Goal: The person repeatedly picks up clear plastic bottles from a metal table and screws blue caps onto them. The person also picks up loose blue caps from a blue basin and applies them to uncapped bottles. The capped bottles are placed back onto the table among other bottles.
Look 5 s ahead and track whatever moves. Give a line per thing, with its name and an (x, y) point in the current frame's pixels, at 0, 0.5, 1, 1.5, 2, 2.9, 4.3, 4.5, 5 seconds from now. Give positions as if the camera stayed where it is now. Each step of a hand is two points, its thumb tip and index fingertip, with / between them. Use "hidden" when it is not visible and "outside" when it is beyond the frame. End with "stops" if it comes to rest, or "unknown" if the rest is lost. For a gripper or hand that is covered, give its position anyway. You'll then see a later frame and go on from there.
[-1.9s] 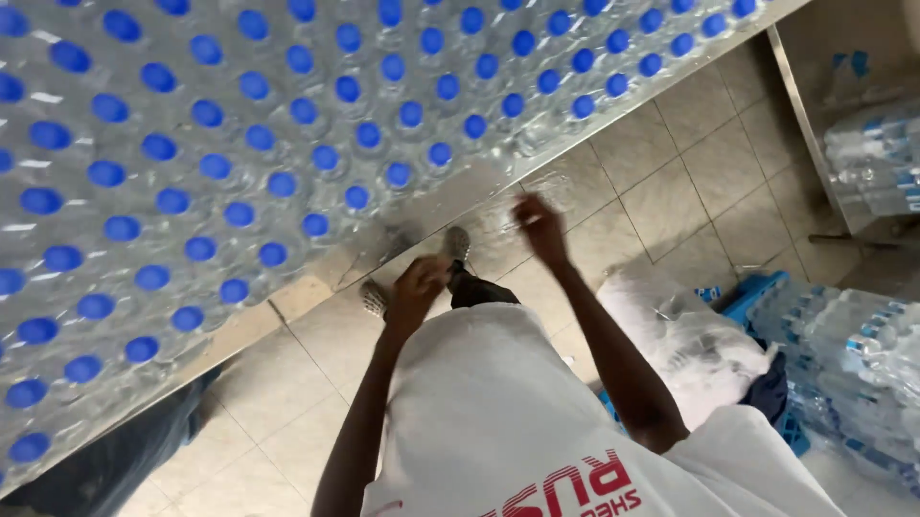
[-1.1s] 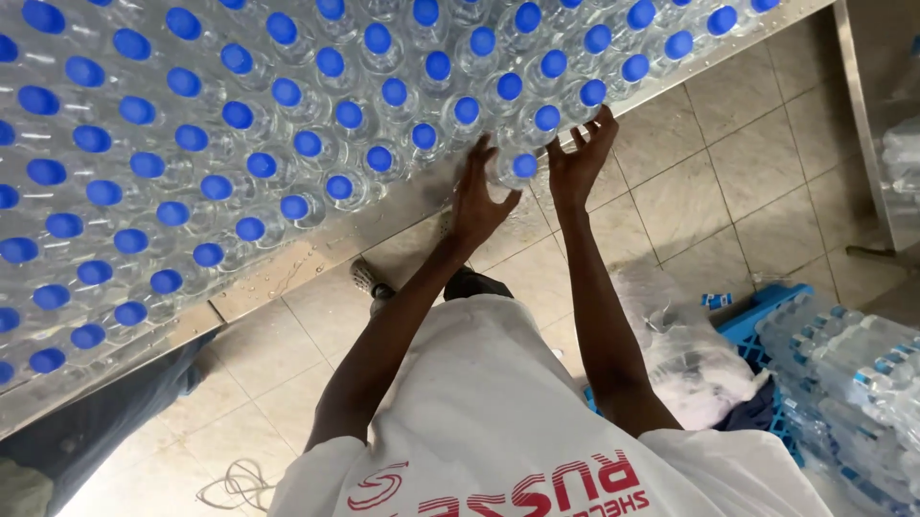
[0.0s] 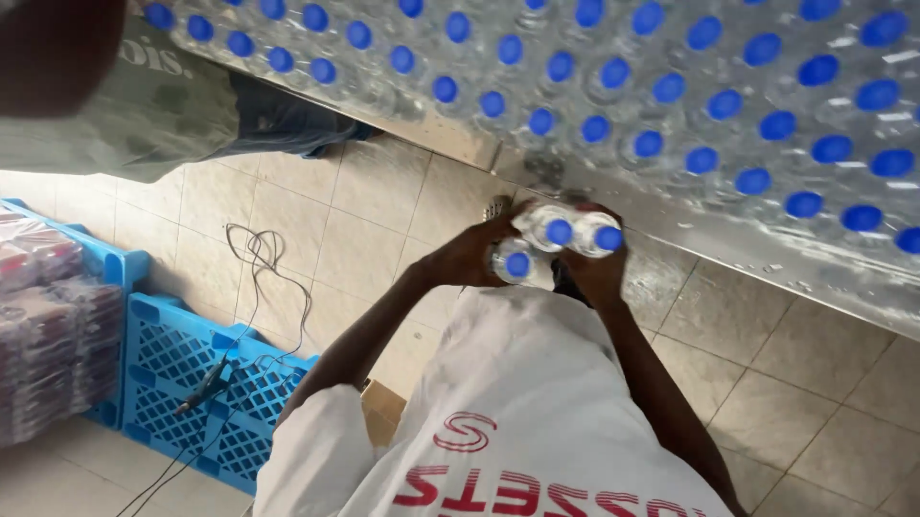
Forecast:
clear bottle with blue cap: (513, 261) (393, 163) (383, 137) (378, 114) (367, 110) stops
clear bottle with blue cap: (551, 228) (426, 128) (427, 130) (411, 129) stops
clear bottle with blue cap: (598, 236) (456, 156) (466, 152) (461, 144) (454, 135) hidden (456, 154) stops
clear bottle with blue cap: hidden hidden hidden hidden hidden hidden (575, 232) (507, 195) (496, 169)
clear bottle with blue cap: hidden hidden hidden hidden hidden hidden (856, 313) (722, 260) (541, 194)
left hand: (524, 286)/(531, 227) (419, 192)/(421, 107) (409, 168)/(392, 125) (410, 134)/(368, 98) (418, 140)/(372, 120) (697, 326)/(703, 303) (569, 235)/(533, 209) (515, 198)/(476, 176) (509, 182)/(484, 187)
right hand: (556, 242)/(594, 208) (435, 159)/(476, 129) (444, 160)/(496, 138) (442, 161)/(499, 139) (445, 158)/(489, 132) (891, 377)/outside (803, 294)/(891, 304) (674, 256)/(730, 239) (528, 205)/(561, 174)

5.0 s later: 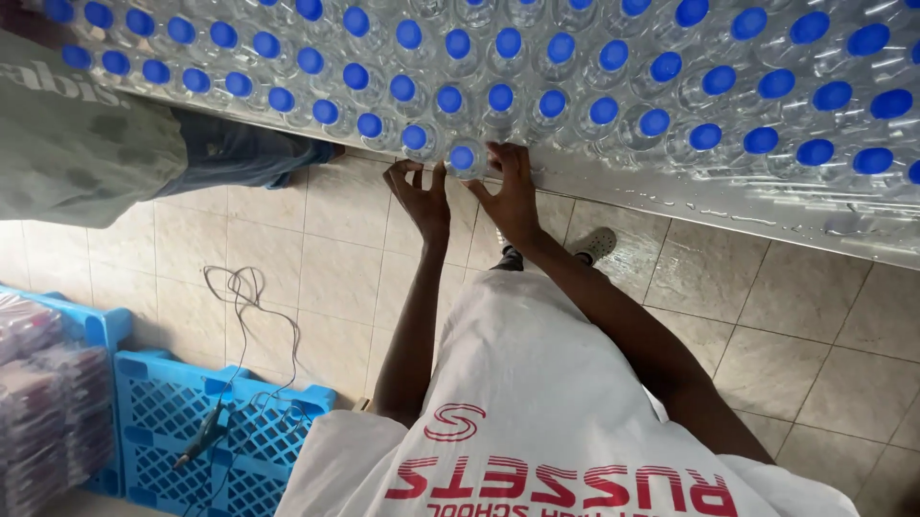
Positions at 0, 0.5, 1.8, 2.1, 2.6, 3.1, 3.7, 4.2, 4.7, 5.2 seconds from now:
clear bottle with blue cap: hidden hidden (829, 270) (611, 210) (494, 178) (488, 163) hidden hidden hidden hidden
clear bottle with blue cap: hidden hidden (892, 272) (668, 210) (562, 171) (540, 160) hidden hidden hidden hidden
left hand: (444, 159)/(421, 167) (434, 174)/(416, 165) (814, 286)/(833, 236) (635, 229)/(603, 188) (528, 183)/(447, 187) (527, 179)/(441, 179) (499, 172)/(445, 168) (746, 261)/(734, 247) outside outside
right hand: (464, 177)/(488, 140) (521, 189)/(530, 166) (829, 272)/outside (649, 231)/(692, 194) (553, 195)/(585, 155) (535, 190)/(565, 185) (704, 269)/(695, 259) outside outside outside

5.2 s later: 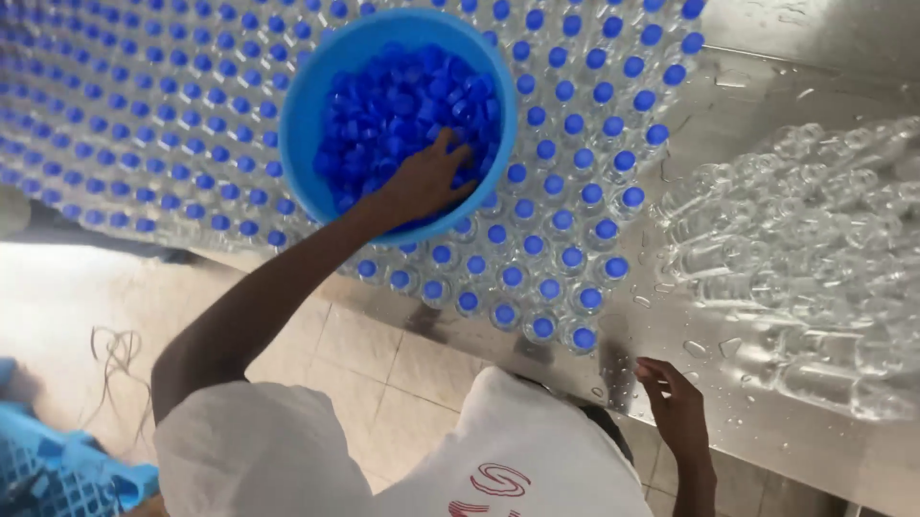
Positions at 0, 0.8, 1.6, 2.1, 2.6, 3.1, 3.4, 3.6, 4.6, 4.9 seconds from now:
handful of blue caps: (448, 161) (372, 169) (311, 92) (343, 82) (638, 405) (746, 412) (731, 397) (735, 393) (780, 404) (772, 402)
blue bottle cap: hidden hidden hidden hidden hidden (878, 393) (906, 406) stops
blue bottle cap: hidden hidden hidden hidden hidden hidden hidden hidden (871, 415) outside
left hand: (477, 187)/(469, 162) (337, 94)/(357, 121) (329, 65)/(317, 89) (373, 69)/(356, 87) (660, 389)/(661, 387) (771, 399)/(755, 406) (754, 378)/(741, 386) (756, 376)/(742, 383) (808, 380)/(801, 391) (795, 380)/(791, 389)
right hand: (642, 378)/(637, 365) (724, 408)/(706, 393) (661, 409)/(648, 394) (613, 400)/(604, 389) (694, 416)/(690, 380) (882, 397)/(878, 376) (884, 393)/(911, 390) (908, 396)/(902, 385) (872, 417)/(887, 405) outside

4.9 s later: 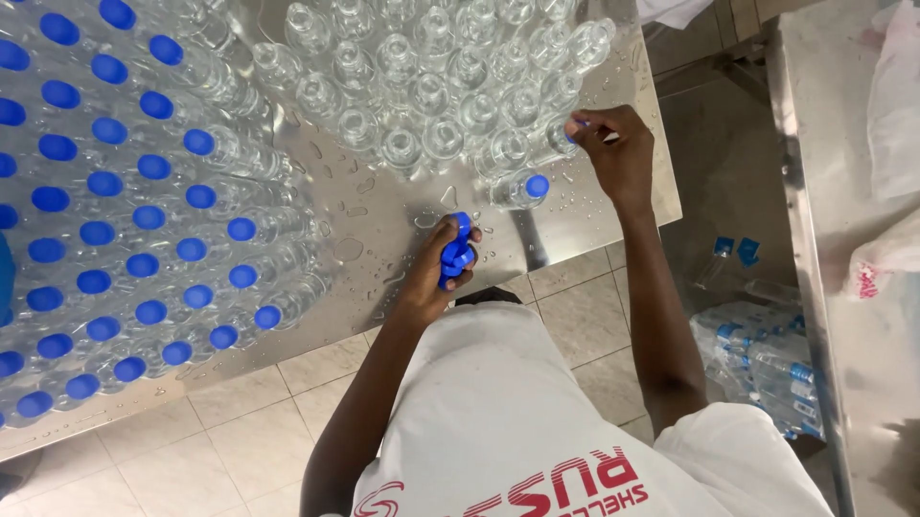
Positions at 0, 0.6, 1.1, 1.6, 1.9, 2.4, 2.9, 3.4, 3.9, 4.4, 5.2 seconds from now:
handful of blue caps: (456, 250) (469, 249) (476, 245) (453, 247) (452, 249) (431, 242) (412, 257) (431, 257) (431, 256) (442, 250) (459, 246)
blue bottle cap: hidden hidden (518, 164) (519, 138) stops
blue bottle cap: hidden hidden hidden hidden hidden (440, 201) (447, 134) stops
blue bottle cap: hidden hidden hidden hidden hidden hidden hidden (436, 222) (484, 103) stops
left hand: (458, 221)/(466, 226) (472, 220)/(480, 222) (475, 203)/(498, 207) (453, 217)/(470, 209) (453, 219)/(463, 206) (426, 205)/(447, 196) (396, 215)/(422, 236) (423, 222)/(456, 245) (434, 235)/(443, 222) (442, 227)/(452, 226) (461, 213)/(479, 197)
right hand: (570, 121)/(581, 114) (575, 114)/(579, 114) (506, 183)/(512, 149) (511, 146)/(511, 135) (510, 152)/(509, 135) (444, 211)/(429, 192) (446, 132)/(442, 127) (446, 234)/(420, 216) (475, 123)/(473, 94) (475, 100)/(474, 95) (510, 120)/(507, 93)

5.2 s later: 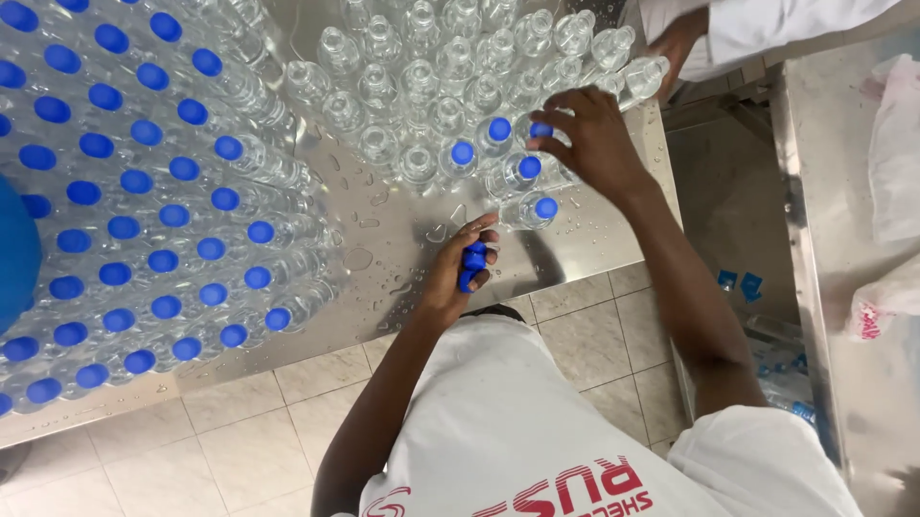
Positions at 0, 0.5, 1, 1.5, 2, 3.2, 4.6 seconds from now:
handful of blue caps: (471, 264) (462, 269) (482, 257) (473, 273) (461, 272) (498, 269) hidden
blue bottle cap: hidden hidden (487, 229) (607, 109) (581, 119) hidden (580, 126)
blue bottle cap: hidden hidden hidden hidden hidden (589, 119) (610, 93)
left hand: (476, 232)/(493, 218) (468, 248)/(468, 244) (498, 230)/(491, 233) (485, 255)/(485, 234) (461, 237)/(484, 240) (497, 201)/(530, 210) (556, 222)/(533, 191)
right hand: (528, 147)/(526, 122) (535, 135)/(534, 122) (499, 259)/(484, 222) (595, 132)/(600, 108) (584, 113)/(580, 107) (575, 146)/(576, 117) (613, 155)/(618, 123)

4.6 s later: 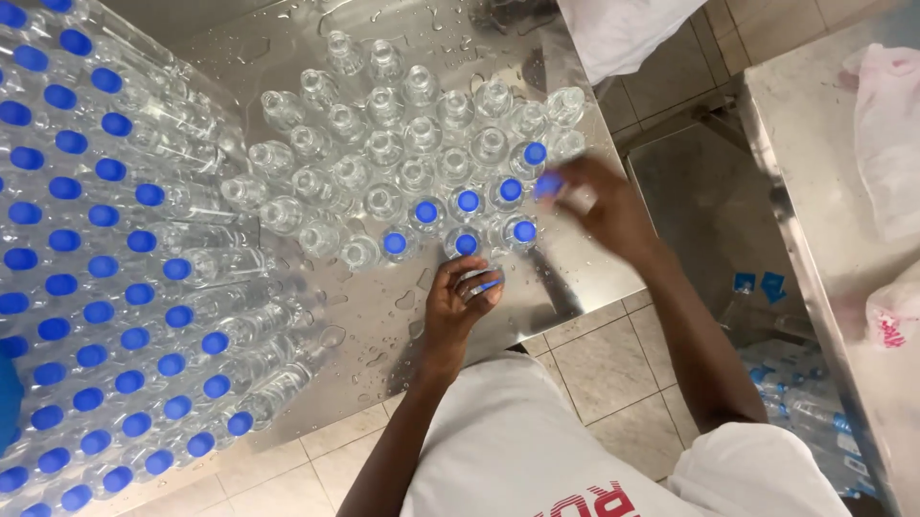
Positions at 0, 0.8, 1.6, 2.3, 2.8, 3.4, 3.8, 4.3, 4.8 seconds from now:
clear bottle with blue cap: (474, 283) (474, 283) (364, 364) (347, 379) (346, 362) (329, 446) (314, 485) outside (295, 504)
blue bottle cap: (489, 284) (489, 284) (307, 335) (326, 347) (324, 337) (323, 439) (302, 499) outside (304, 507)
blue bottle cap: (548, 185) (578, 136) (576, 142) (576, 142) (576, 142) (576, 142) hidden hidden hidden
left hand: (496, 293)/(475, 260) (458, 312)/(440, 290) (373, 351)/(376, 321) (385, 372)/(356, 327) (383, 367)/(351, 320) (365, 457)/(361, 386) (350, 491)/(346, 418) outside (340, 473)/(320, 445)
right hand: (545, 218)/(543, 186) (571, 125)/(572, 128) (460, 294)/(455, 284) (350, 368)/(345, 341) (363, 347)/(344, 323) (391, 400)/(399, 366) (392, 431)/(364, 399) (348, 515)/(340, 470) (346, 444)/(370, 460)

